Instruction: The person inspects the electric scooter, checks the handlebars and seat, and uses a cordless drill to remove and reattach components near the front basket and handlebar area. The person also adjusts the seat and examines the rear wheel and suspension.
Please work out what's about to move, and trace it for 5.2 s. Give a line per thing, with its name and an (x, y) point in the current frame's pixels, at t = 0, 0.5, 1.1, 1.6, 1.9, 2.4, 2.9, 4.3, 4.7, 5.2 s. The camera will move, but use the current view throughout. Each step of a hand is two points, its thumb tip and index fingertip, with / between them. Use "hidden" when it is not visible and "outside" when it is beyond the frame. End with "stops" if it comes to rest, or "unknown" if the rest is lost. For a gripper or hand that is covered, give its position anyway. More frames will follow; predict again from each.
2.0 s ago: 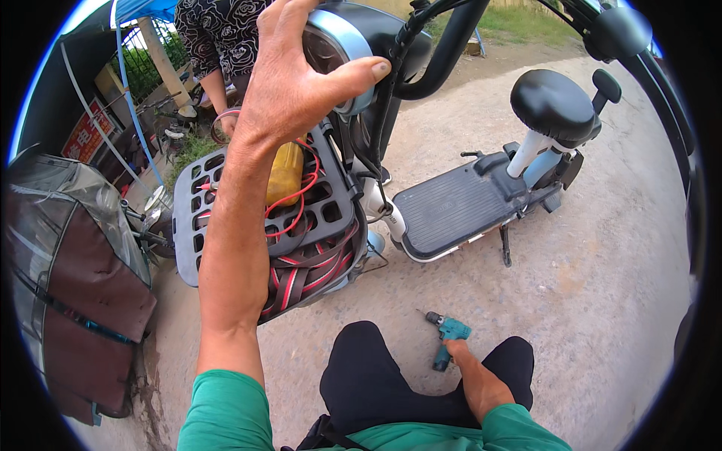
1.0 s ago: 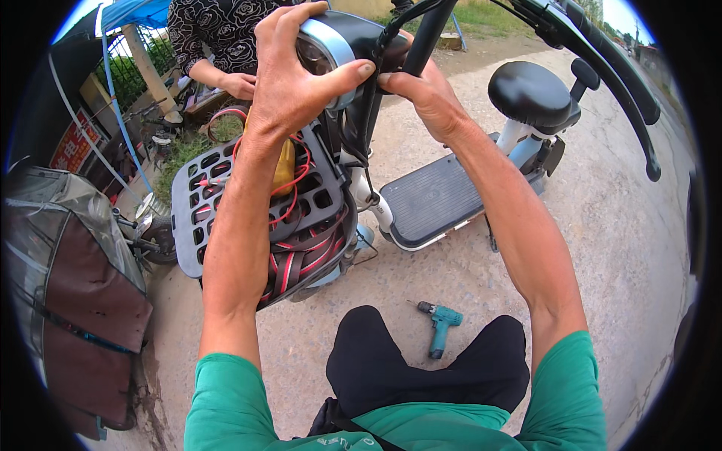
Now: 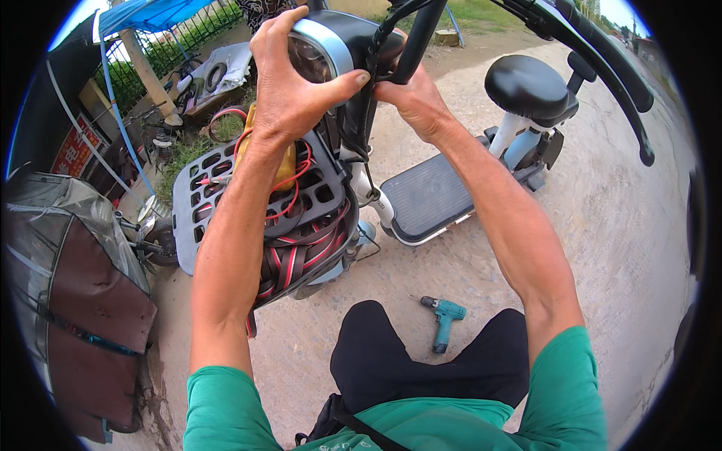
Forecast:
electric scooter handlebar and steering assembly: (359, 47) (339, 63) (341, 72) (451, 49) (409, 58) (381, 59) (330, 64) (334, 60) (333, 57) (337, 62)
left hand: (355, 82)/(299, 14) (331, 67)/(317, 20) (303, 77)/(309, 23) (303, 66)/(315, 12) (281, 72)/(306, 12) (314, 49)/(307, 17) (310, 53)/(315, 18) (272, 15)/(295, 10) (229, 27)/(260, 25) (261, 21)/(310, 21)
right hand: (366, 91)/(374, 47) (331, 113)/(342, 80) (503, 55)/(463, 26) unknown

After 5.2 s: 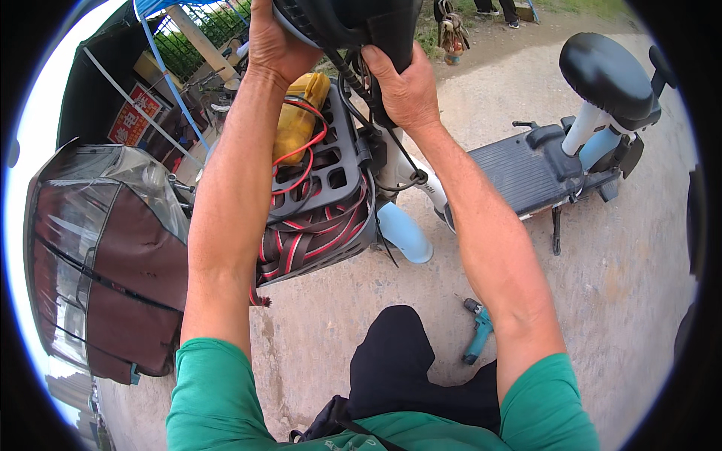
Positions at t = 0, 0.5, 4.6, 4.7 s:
electric scooter handlebar and steering assembly: (367, 20) (364, 25) hidden (246, 108)
right hand: (359, 53)/(377, 52) (360, 52)/(377, 50) (435, 66)/(420, 44) outside

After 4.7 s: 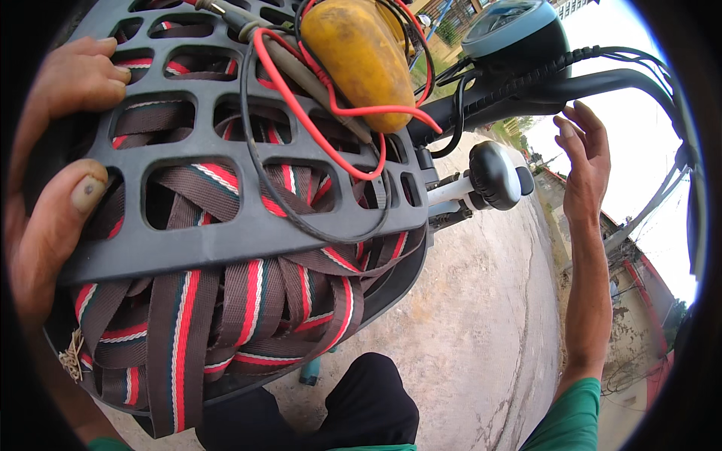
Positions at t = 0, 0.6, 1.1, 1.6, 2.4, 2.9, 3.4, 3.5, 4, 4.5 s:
electric scooter handlebar and steering assembly: (525, 70) (502, 66) (512, 72) (495, 63) (497, 64) (507, 72) (500, 80) (503, 71) (491, 68) (403, 12)
right hand: (556, 138)/(566, 114) (516, 99)/(512, 49) (520, 93)/(517, 50) (520, 56)/(502, 39) (521, 50)/(496, 41) (530, 71)/(510, 53) (516, 105)/(513, 62) (511, 110)/(516, 62) (494, 114)/(524, 72) (500, 130)/(530, 127)

